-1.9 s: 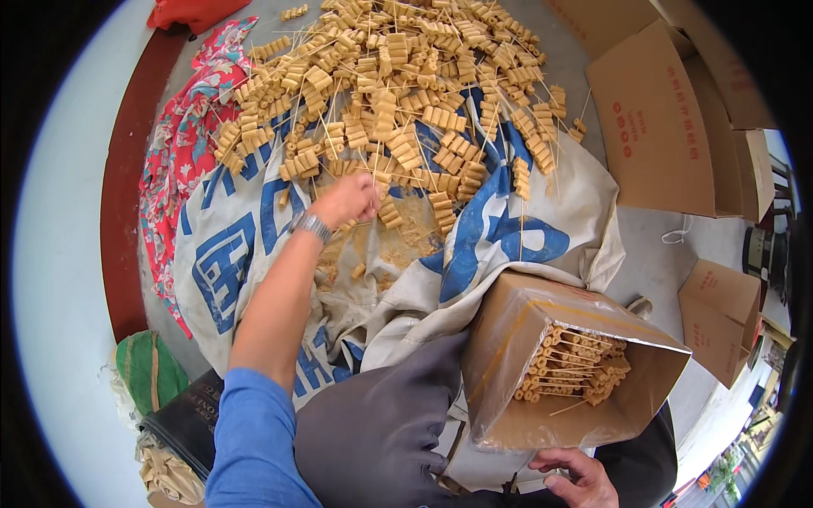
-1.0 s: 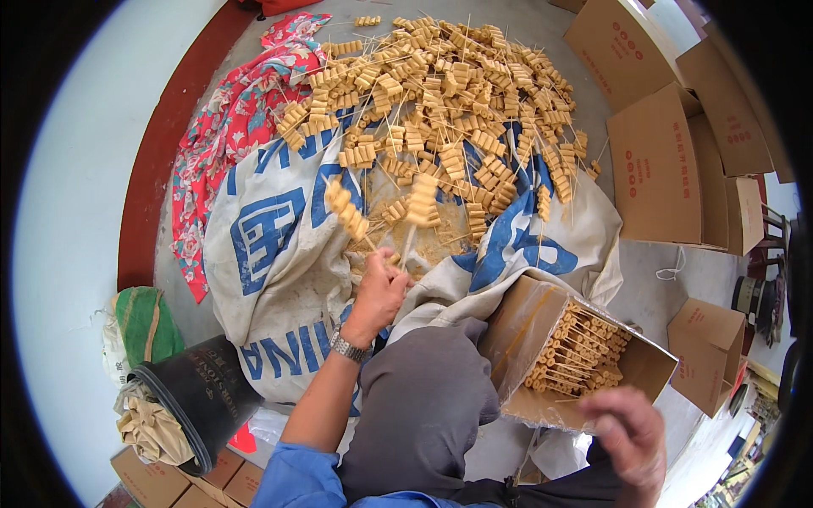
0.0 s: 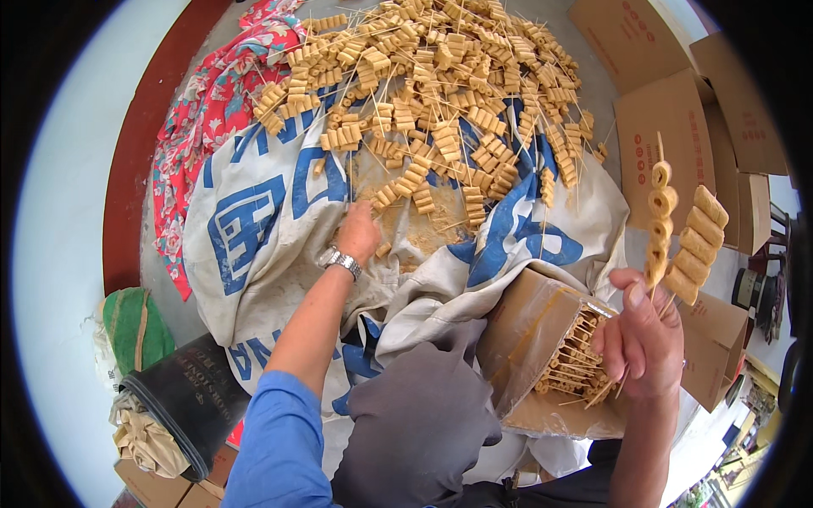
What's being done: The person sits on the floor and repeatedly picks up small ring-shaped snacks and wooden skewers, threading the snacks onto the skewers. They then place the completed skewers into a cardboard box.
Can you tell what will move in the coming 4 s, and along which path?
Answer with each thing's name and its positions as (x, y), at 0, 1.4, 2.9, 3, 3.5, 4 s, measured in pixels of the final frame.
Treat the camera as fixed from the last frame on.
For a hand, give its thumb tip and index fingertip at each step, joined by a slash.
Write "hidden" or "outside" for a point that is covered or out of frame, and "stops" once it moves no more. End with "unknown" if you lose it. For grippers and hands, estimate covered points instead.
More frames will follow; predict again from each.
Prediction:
bunch of skewers with tan ring snacks: (680, 239) (666, 286) (645, 452) (617, 454) (637, 453) (571, 473)
left hand: (374, 222)/(370, 208) (454, 173)/(454, 170) outside/(515, 489) outside/(515, 502) outside outside
right hand: (636, 282)/(605, 273) (636, 327)/(599, 336) (602, 485)/(554, 456) (576, 487)/(528, 471) (606, 467)/(594, 459) outside/(522, 491)

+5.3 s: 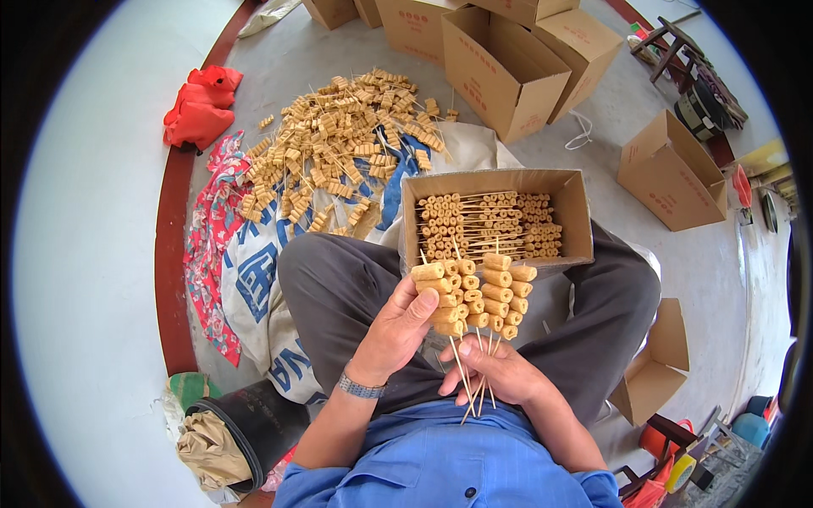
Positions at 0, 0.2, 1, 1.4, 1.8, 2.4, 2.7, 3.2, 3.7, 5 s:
bunch of skewers with tan ring snacks: (473, 296) (474, 296) (463, 302) (462, 304) (493, 304) (487, 276) (492, 264) (481, 272) (496, 257) (502, 240)
left hand: (427, 292)/(446, 269) (426, 293)/(442, 267) (418, 309)/(471, 273) (422, 307)/(469, 259) (463, 308)/(518, 265) (466, 269)/(510, 231) (478, 272)/(501, 234) (464, 269)/(485, 252) (489, 263)/(498, 246) (508, 260)/(506, 251)
right hand: (463, 343)/(441, 360) (461, 345)/(438, 363) (463, 355)/(444, 367) (463, 374)/(450, 390) (480, 397)/(478, 403) (507, 380)/(493, 351) (489, 333)/(529, 243) (471, 309)/(510, 254) (492, 293)/(518, 248) (504, 287)/(519, 246)

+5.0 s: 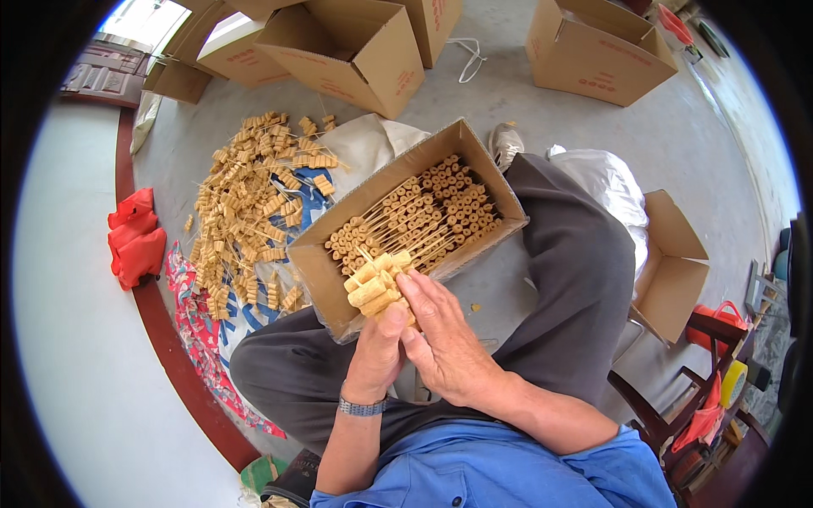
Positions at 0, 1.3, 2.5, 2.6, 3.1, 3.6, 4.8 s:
bunch of skewers with tan ring snacks: (381, 284) (441, 187) stops
left hand: (396, 307)/(410, 275) (449, 207)/(432, 158) (443, 206)/(427, 170) (425, 207)/(412, 177) (423, 194)/(413, 181) (414, 194)/(413, 171) (415, 203)/(412, 191)
right hand: (407, 335)/(407, 278) (413, 376)/(413, 337) (429, 389)/(418, 367) (429, 390)/(417, 367) (420, 397)/(414, 368) stops

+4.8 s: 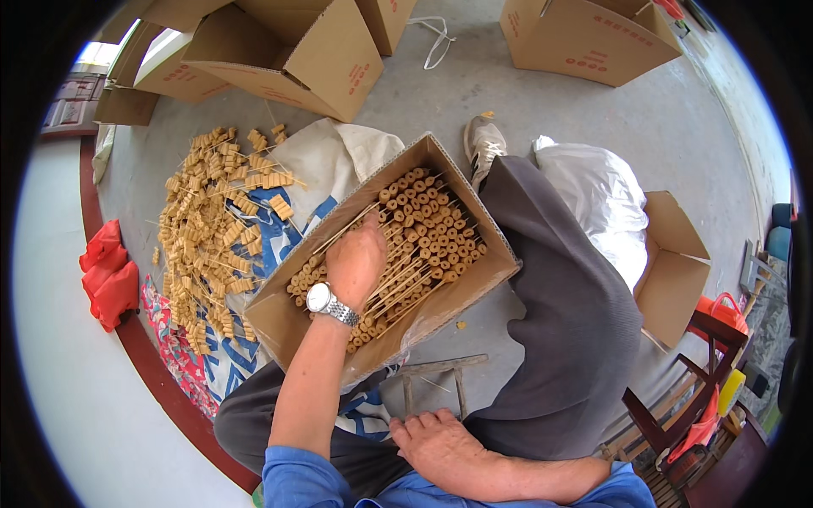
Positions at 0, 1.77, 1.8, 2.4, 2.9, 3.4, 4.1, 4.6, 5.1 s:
bunch of skewers with tan ring snacks: hidden hidden hidden hidden hidden (263, 301) (263, 301) (271, 304) (301, 348)
left hand: (380, 232)/(376, 215) (404, 217)/(380, 193) (404, 217)/(381, 193) (389, 230)/(387, 216) (362, 255)/(359, 234) (204, 358)/(209, 346) (293, 327)/(288, 330) (294, 327)/(293, 325) (282, 314)/(286, 314)
right hand: (411, 449)/(399, 422) (408, 449)/(399, 422) (408, 449)/(400, 422) (412, 447)/(400, 424) (419, 441)/(408, 420) (431, 420)/(429, 396) (444, 396)/(452, 376) (442, 391)/(462, 376) (442, 390)/(468, 377)

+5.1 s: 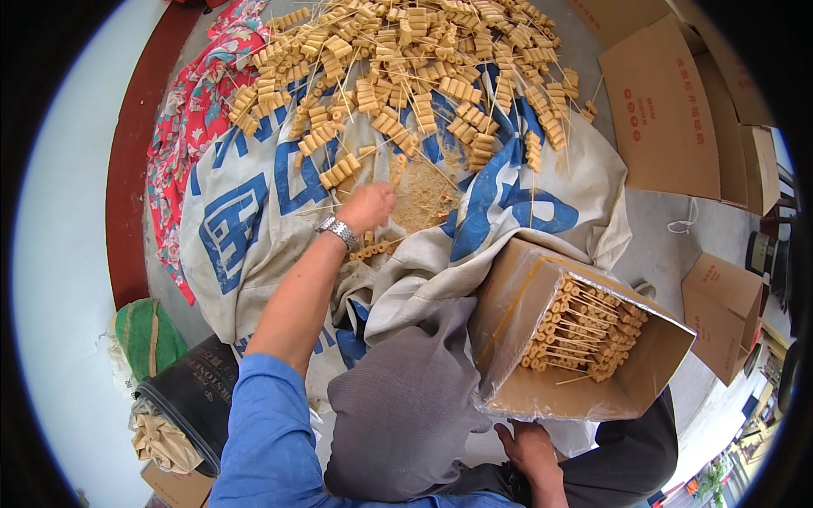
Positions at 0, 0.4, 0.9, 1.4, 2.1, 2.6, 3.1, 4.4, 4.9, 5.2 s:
bunch of skewers with tan ring snacks: (370, 250) (373, 257) (308, 261) (332, 245) (361, 227) (359, 226) (370, 172) (624, 165) (674, 214) (660, 222)
left hand: (395, 202)/(393, 203) (417, 252)/(413, 258) (356, 282)/(363, 272) (363, 285)/(364, 276) (400, 254)/(403, 262) (398, 254)/(399, 272) (335, 210)/(335, 203) (506, 254)/(510, 259) (390, 154)/(388, 161) (428, 171)/(420, 175)
right hand: (497, 428)/(513, 430) (500, 427)/(514, 425) (501, 425)/(512, 413) (501, 425)/(513, 418) (501, 422)/(512, 412) (498, 425)/(511, 416) (499, 425)/(512, 418) (554, 209)/(519, 215) (644, 275)/(610, 268) (622, 285)/(588, 280)

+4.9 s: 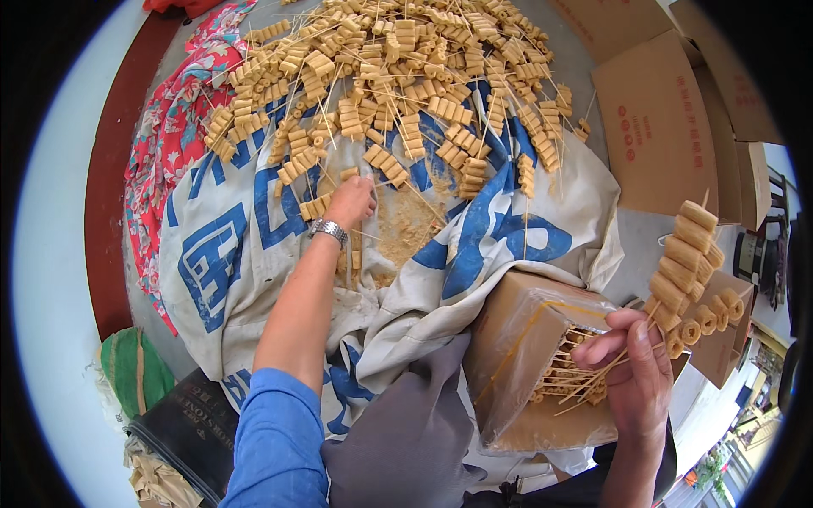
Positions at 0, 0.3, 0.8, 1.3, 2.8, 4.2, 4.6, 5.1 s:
bunch of skewers with tan ring snacks: (689, 279) (671, 283) (665, 300) (656, 295) (702, 230) (629, 300) (623, 314) (620, 312)
single skewer with tan ring snacks: (351, 118) (351, 118) (351, 118) (351, 118) (351, 118) (351, 118) (362, 241) (356, 243)
left hand: (371, 180)/(369, 187) (413, 200)/(405, 205) (435, 188)/(429, 217) (422, 207)/(417, 220) (362, 262)/(358, 254) (351, 154)/(340, 158) (353, 243)/(346, 249) (347, 171)/(341, 183)
right hand: (647, 324)/(612, 315) (624, 334)/(589, 327) (619, 352)/(588, 347) (610, 353)/(578, 344) (671, 270)/(648, 271) (592, 357)/(568, 359) (587, 370)/(559, 368) (585, 368)/(560, 370)

